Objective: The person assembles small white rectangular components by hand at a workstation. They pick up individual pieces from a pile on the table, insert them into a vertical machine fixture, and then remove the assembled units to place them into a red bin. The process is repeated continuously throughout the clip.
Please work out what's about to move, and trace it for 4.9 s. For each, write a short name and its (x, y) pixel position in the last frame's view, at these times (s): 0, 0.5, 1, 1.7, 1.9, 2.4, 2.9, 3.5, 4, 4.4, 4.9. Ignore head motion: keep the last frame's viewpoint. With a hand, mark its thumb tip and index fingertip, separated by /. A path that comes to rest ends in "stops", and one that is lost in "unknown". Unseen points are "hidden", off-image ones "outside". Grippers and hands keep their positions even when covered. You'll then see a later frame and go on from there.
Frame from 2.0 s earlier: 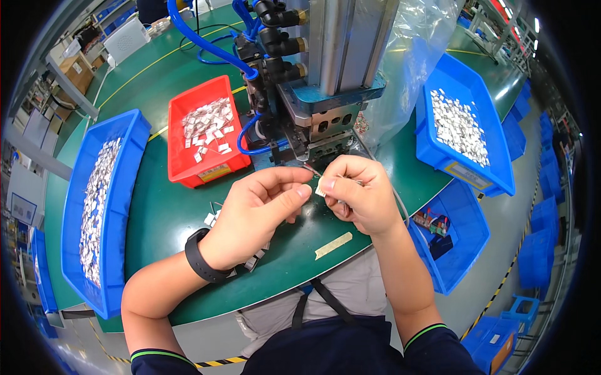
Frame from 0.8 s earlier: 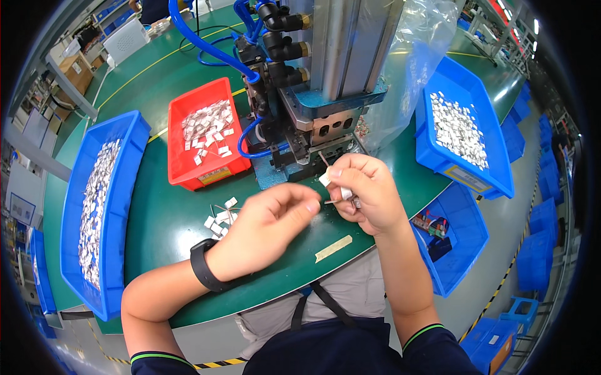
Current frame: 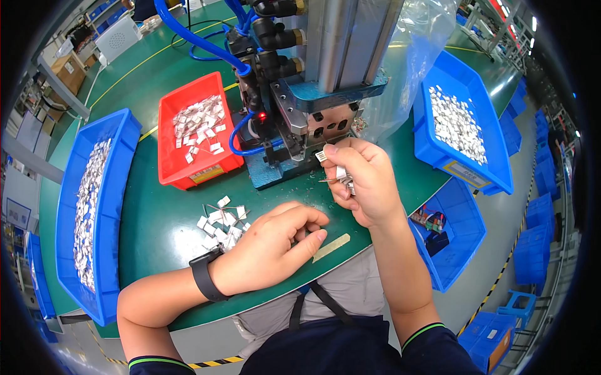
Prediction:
small white component with wire leads: (322, 156) (318, 187) (309, 196) hidden hidden hidden hidden hidden hidden hidden hidden
bunch of small white components: (344, 177) (343, 203) (339, 215) hidden hidden hidden hidden hidden hidden hidden hidden
small white component with wire leads: hidden hidden hidden hidden hidden hidden hidden (313, 216) (320, 200) (330, 169) (332, 153)
left hand: (323, 239)/(323, 225) (295, 192)/(303, 187) (298, 189)/(308, 180) unknown
right hand: (333, 146)/(332, 163) (325, 175)/(326, 185) (315, 188)/(315, 196) (481, 103)/(488, 96) (464, 114)/(462, 100) (306, 226)/(303, 205) (277, 236)/(270, 222) (320, 224)/(328, 219) (319, 205)/(319, 206) (334, 159)/(333, 175) (338, 144)/(334, 160)

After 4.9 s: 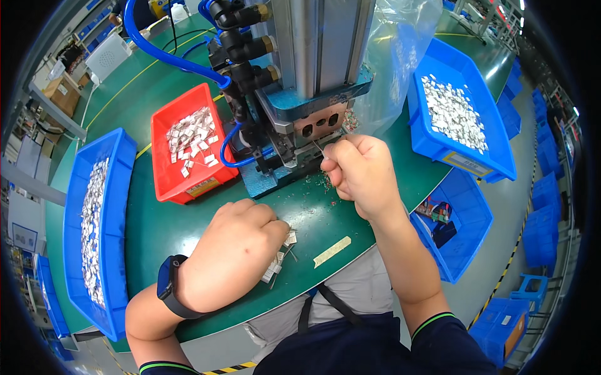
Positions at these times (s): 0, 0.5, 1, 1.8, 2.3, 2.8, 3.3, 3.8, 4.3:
small white component with wire leads: hidden hidden (288, 205) (324, 170) (324, 154) (317, 162) hidden hidden hidden
small white component with wire leads: hidden hidden hidden hidden hidden hidden (295, 191) (312, 165) (309, 160)
left hand: (276, 242)/(278, 233) (284, 226)/(284, 220) (289, 203)/(289, 195) (292, 208)/(289, 205) (276, 236)/(279, 222) (281, 229)/(275, 220) (290, 199)/(281, 198) (291, 240)/(287, 226) (284, 236)/(280, 228)
right hand: (330, 147)/(328, 163) (330, 145)/(327, 161) (325, 164)/(319, 170) (327, 166)/(330, 180) (329, 147)/(331, 162) (322, 157)/(320, 165) (298, 191)/(300, 199) (316, 161)/(316, 175) (313, 155)/(314, 170)

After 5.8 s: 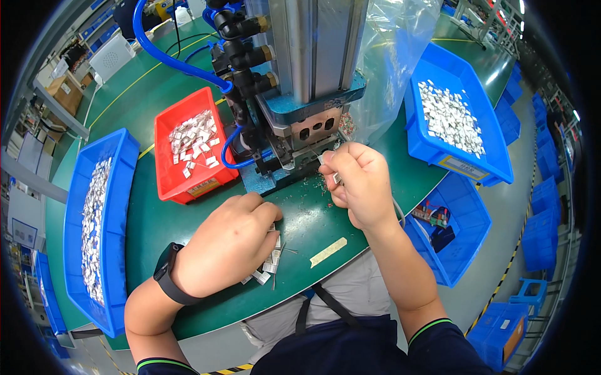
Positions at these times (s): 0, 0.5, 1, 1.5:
left hand: (275, 235)/(274, 219) (264, 227)/(262, 222) (275, 223)/(271, 215) (282, 208)/(280, 184)
right hand: (328, 153)/(326, 169) (323, 152)/(321, 165) (319, 164)/(316, 169) (287, 197)/(293, 194)

